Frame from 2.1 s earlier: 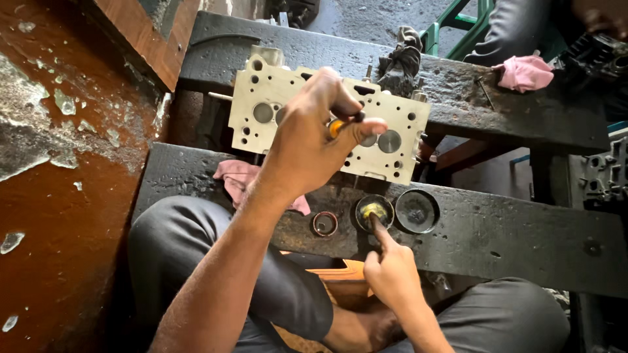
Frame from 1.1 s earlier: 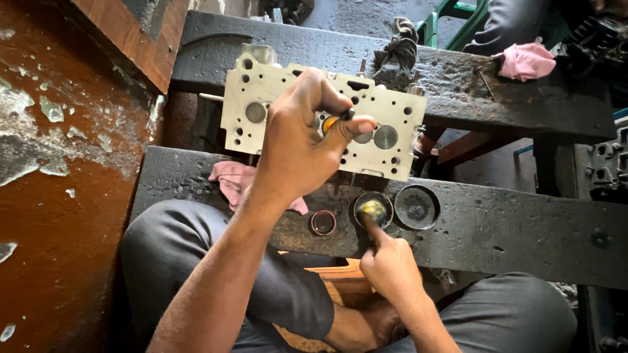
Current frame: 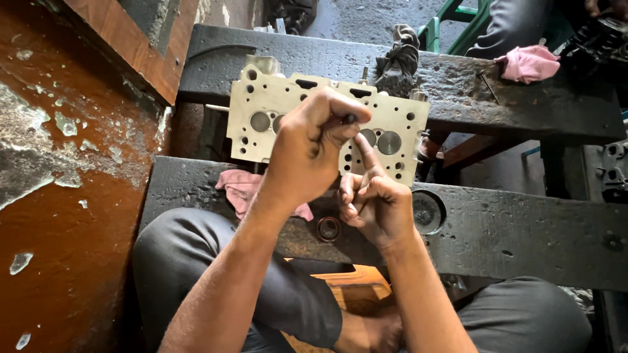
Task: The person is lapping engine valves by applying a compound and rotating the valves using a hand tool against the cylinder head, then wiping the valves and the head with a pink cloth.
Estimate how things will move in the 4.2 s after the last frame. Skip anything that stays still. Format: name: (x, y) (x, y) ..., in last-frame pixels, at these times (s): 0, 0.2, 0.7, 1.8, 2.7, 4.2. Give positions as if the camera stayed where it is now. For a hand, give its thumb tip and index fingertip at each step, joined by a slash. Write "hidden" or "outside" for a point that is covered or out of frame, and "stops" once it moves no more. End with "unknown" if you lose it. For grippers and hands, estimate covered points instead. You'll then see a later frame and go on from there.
valve lapping stick with orange suction cup: (347, 120) (351, 121) (353, 123) (356, 114) stops
left hand: (348, 123)/(355, 120) (366, 124)/(359, 111) (363, 123)/(369, 112) (359, 118)/(368, 108) (360, 116)/(371, 109) (361, 116)/(364, 110)
right hand: (368, 188)/(354, 133) (367, 189)/(355, 131) (356, 190)/(356, 131) (352, 192)/(354, 138) (352, 185)/(353, 139) (378, 181)/(356, 124)

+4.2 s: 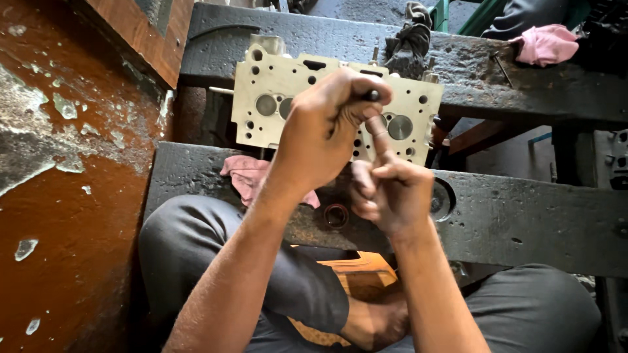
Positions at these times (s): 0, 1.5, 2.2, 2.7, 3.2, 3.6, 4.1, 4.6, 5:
valve lapping stick with orange suction cup: (371, 96) (360, 119) (367, 120) (352, 120) (377, 125) (376, 134) (374, 146) (353, 124) (346, 120)
left hand: (374, 101)/(377, 94) (429, 157)/(412, 60) (465, 203)/(399, 98) (438, 143)/(381, 48) (377, 38)/outside (376, 58)/outside (361, 16)/outside (402, 112)/(375, 41) (401, 161)/(370, 92)
right hand: (388, 170)/(364, 111) (413, 71)/(400, 76) (429, 34)/(438, 13) (392, 69)/(436, 8) (393, 93)/(388, 84) (377, 124)/(374, 84) (373, 133)/(355, 101) (430, 52)/(421, 19) (434, 50)/(429, 21)

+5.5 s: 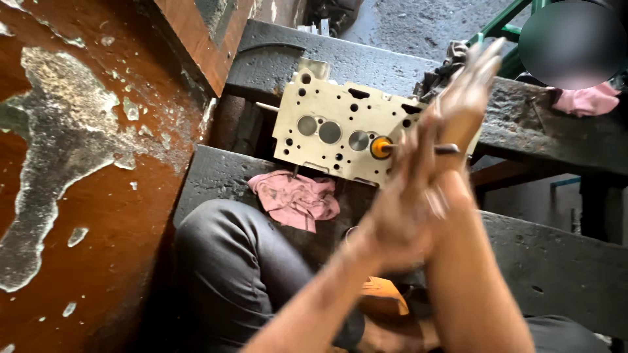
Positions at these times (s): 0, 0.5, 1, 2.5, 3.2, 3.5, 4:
valve lapping stick with orange suction cup: (402, 148) (401, 138) (391, 151) (387, 152) (388, 148) (389, 152) (384, 149)
left hand: (451, 192)/(432, 129) (462, 207)/(423, 126) (293, 62)/(275, 75) (299, 82)/(277, 92) (301, 78)/(280, 87) stops
right hand: (499, 54)/(514, 22) (508, 46)/(505, 19) (421, 143)/(420, 134) (392, 156)/(418, 151) (367, 159)/(406, 121) (405, 164)/(416, 146) (388, 154)/(419, 155)

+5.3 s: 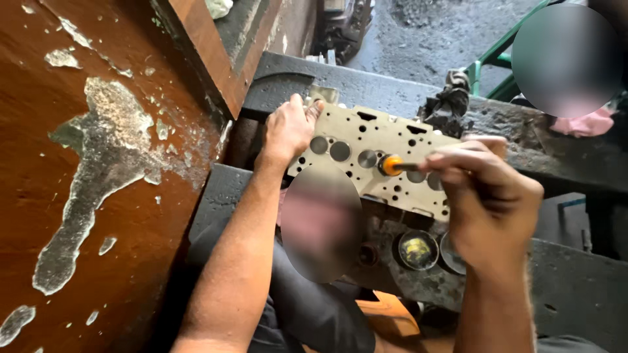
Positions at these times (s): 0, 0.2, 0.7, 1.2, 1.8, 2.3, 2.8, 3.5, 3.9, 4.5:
valve lapping stick with orange suction cup: (406, 167) (406, 163) (399, 166) (398, 165) (397, 164) (418, 160) (387, 161) (410, 164) (409, 162) (386, 165)
left hand: (318, 101)/(297, 107) (318, 101)/(298, 108) (318, 101)/(297, 107) (442, 104)/(433, 71) (485, 193)/(431, 105) (502, 231)/(453, 149) (444, 136)/(401, 64) (475, 239)/(436, 158) (459, 195)/(428, 121) (440, 155)/(403, 85)
right hand: (432, 167)/(429, 161) (418, 160)/(426, 159) (453, 118)/(441, 172) (412, 143)/(400, 110) (473, 90)/(459, 68) (475, 84)/(461, 65) (447, 128)/(451, 97) (495, 78)/(493, 53) (483, 91)/(477, 69) (454, 116)/(454, 82)

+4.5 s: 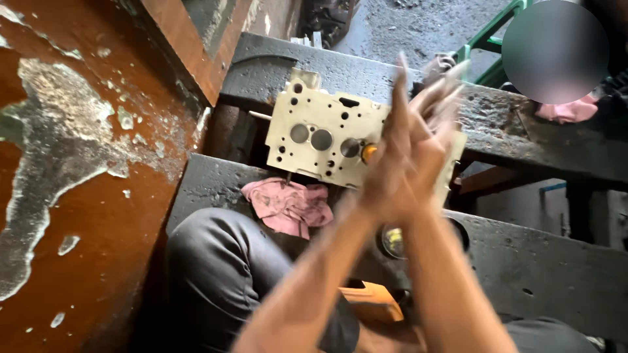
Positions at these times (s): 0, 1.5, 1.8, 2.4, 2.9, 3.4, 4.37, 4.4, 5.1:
valve lapping stick with orange suction cup: (372, 153) (373, 153) (395, 163) (394, 150) (402, 154) (411, 142) (408, 136) (409, 138) (394, 139)
left hand: (425, 141)/(388, 65) (426, 151)/(411, 75) (399, 74)/(395, 20) (437, 175)/(412, 106) (468, 222)/(428, 136) (458, 217)/(412, 149) (415, 151)/(406, 136) (411, 150)/(413, 137) (417, 152)/(392, 133)
right hand: (444, 100)/(445, 63) (441, 134)/(454, 83) (401, 165)/(397, 128) (477, 76)/(485, 51) (502, 49)/(507, 23) (510, 59)/(517, 36) (395, 277)/(392, 235) (395, 277)/(392, 234) (399, 274)/(392, 238)

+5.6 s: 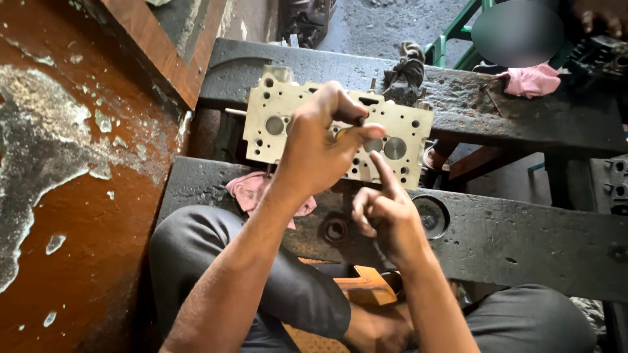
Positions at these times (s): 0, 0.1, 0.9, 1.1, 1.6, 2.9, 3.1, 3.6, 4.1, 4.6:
valve lapping stick with orange suction cup: (353, 126) (361, 122) (359, 124) (362, 122) (363, 117) (362, 122) (357, 122) (372, 122) (358, 134) (344, 137)
stained pink cloth: (255, 194) (255, 194) (255, 194) (255, 194) (255, 194) (255, 194) (255, 194) (255, 194) (242, 196) (246, 193)
left hand: (378, 129)/(357, 118) (372, 126)/(367, 119) (363, 124)/(368, 120) (366, 128)/(369, 122) (365, 120)/(380, 113) (368, 127)/(378, 114) (377, 128)/(355, 117) (368, 131)/(383, 118) (395, 145)/(353, 122) (292, 86)/(279, 77)
right hand: (373, 205)/(373, 154) (371, 196)/(368, 142) (365, 191)/(363, 138) (358, 193)/(359, 139) (366, 192)/(367, 139) (364, 189)/(360, 146) (388, 182)/(375, 127) (362, 189)/(347, 148) (275, 227)/(276, 207) (277, 219)/(284, 205)

